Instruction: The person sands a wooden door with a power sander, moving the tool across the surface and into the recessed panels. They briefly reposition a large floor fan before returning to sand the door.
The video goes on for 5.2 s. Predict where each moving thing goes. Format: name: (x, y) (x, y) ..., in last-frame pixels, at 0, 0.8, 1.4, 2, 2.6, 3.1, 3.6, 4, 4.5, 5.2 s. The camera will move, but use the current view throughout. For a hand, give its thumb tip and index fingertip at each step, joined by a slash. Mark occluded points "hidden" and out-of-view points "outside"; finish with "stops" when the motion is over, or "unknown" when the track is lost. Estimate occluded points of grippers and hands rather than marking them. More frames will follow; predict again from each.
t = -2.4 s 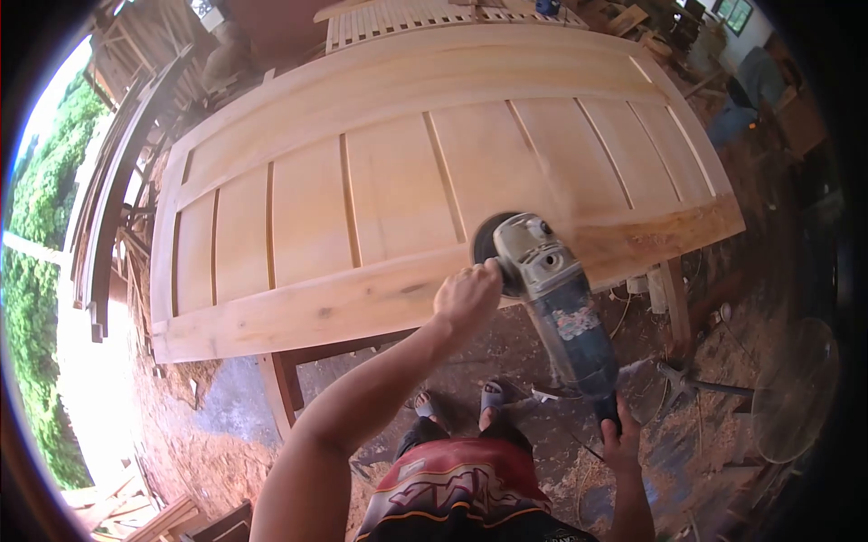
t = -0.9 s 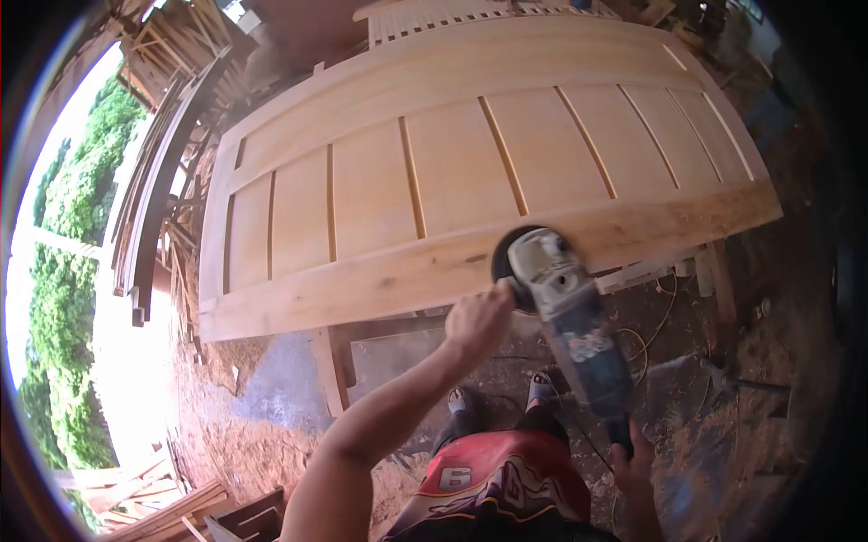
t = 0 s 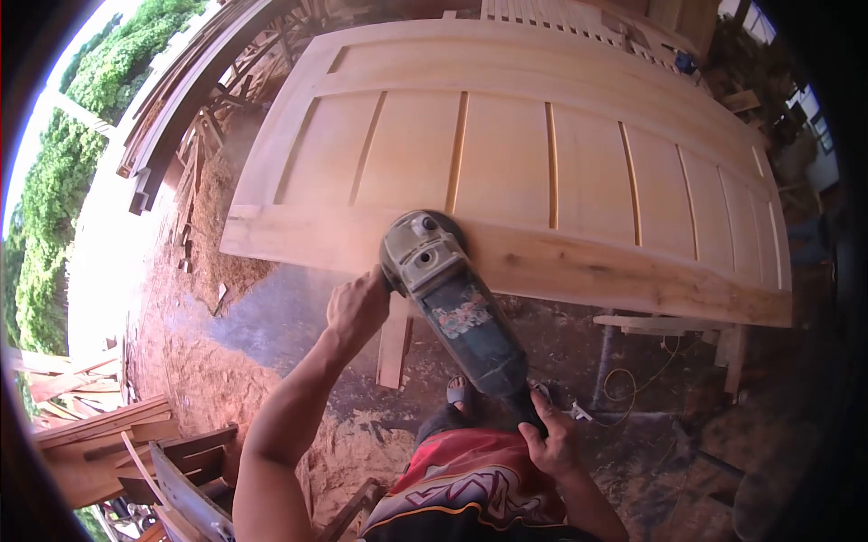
dark blue and silver power sander: (454, 305) (650, 337) (510, 312) (257, 263) (231, 220) (362, 253) (563, 301) (378, 269) (333, 278) (309, 271)
left hand: (385, 288)/(380, 280) (607, 309)/(604, 304) (427, 294)/(425, 287) (226, 271)/(226, 269) (208, 232)/(209, 230) (302, 249)/(301, 246) (499, 262)/(500, 253) (317, 256)/(316, 252) (284, 275)/(281, 270) (262, 274)/(263, 269)
right hand: (524, 425)/(535, 392) (655, 451)/(670, 428) (564, 434)/(583, 401) (312, 340)/(319, 306) (271, 272)/(276, 245) (428, 377)/(445, 345) (571, 442)/(594, 417) (442, 399)/(460, 370) (407, 392)/(420, 358) (381, 377)/(394, 341)

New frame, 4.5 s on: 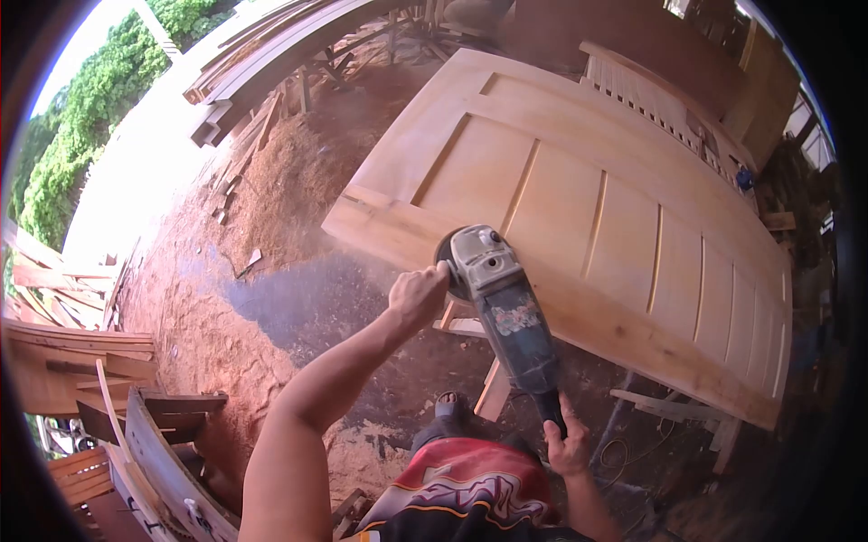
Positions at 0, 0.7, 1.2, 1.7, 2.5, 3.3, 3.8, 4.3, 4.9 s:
dark blue and silver power sander: (505, 309) (482, 294) (373, 224) (597, 335) (738, 415) (596, 332) (404, 222) (373, 243) (576, 367)
left hand: (438, 286)/(435, 280) (410, 277)/(411, 271) (328, 218)/(326, 213) (538, 305)/(535, 297) (729, 377)/(730, 372) (538, 298)/(533, 293) (353, 211)/(349, 208) (321, 240)/(318, 235) (508, 351)/(503, 343)
right hand: (549, 425)/(562, 398) (533, 410)/(546, 380) (434, 311)/(444, 281) (619, 442)/(628, 418) (710, 486)/(718, 473) (615, 439)/(626, 413) (464, 310)/(471, 280) (439, 325)/(445, 294) (617, 456)/(622, 430)

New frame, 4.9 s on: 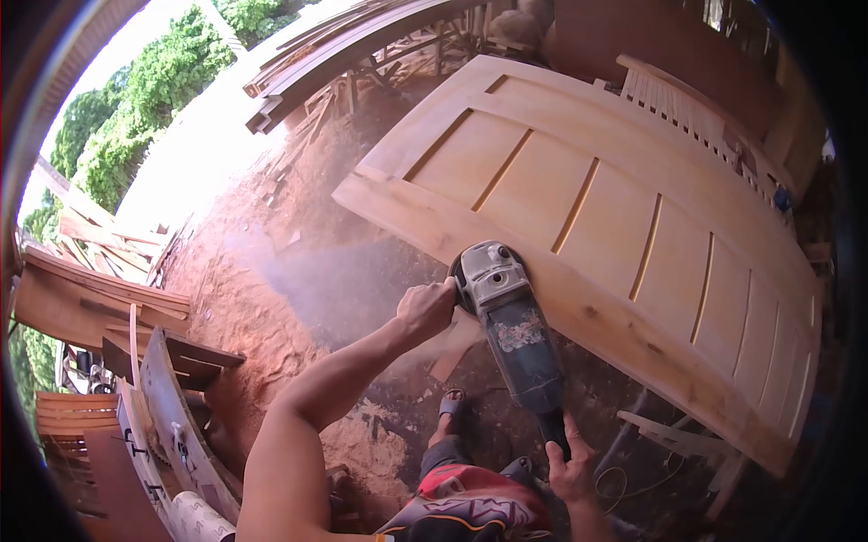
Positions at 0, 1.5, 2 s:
dark blue and silver power sander: (513, 325) (690, 387) (734, 432)
left hand: (449, 300)/(446, 293) (643, 355)/(642, 345) (717, 398)/(718, 390)
right hand: (552, 442)/(566, 414) (675, 493)/(703, 464) (688, 529)/(713, 507)

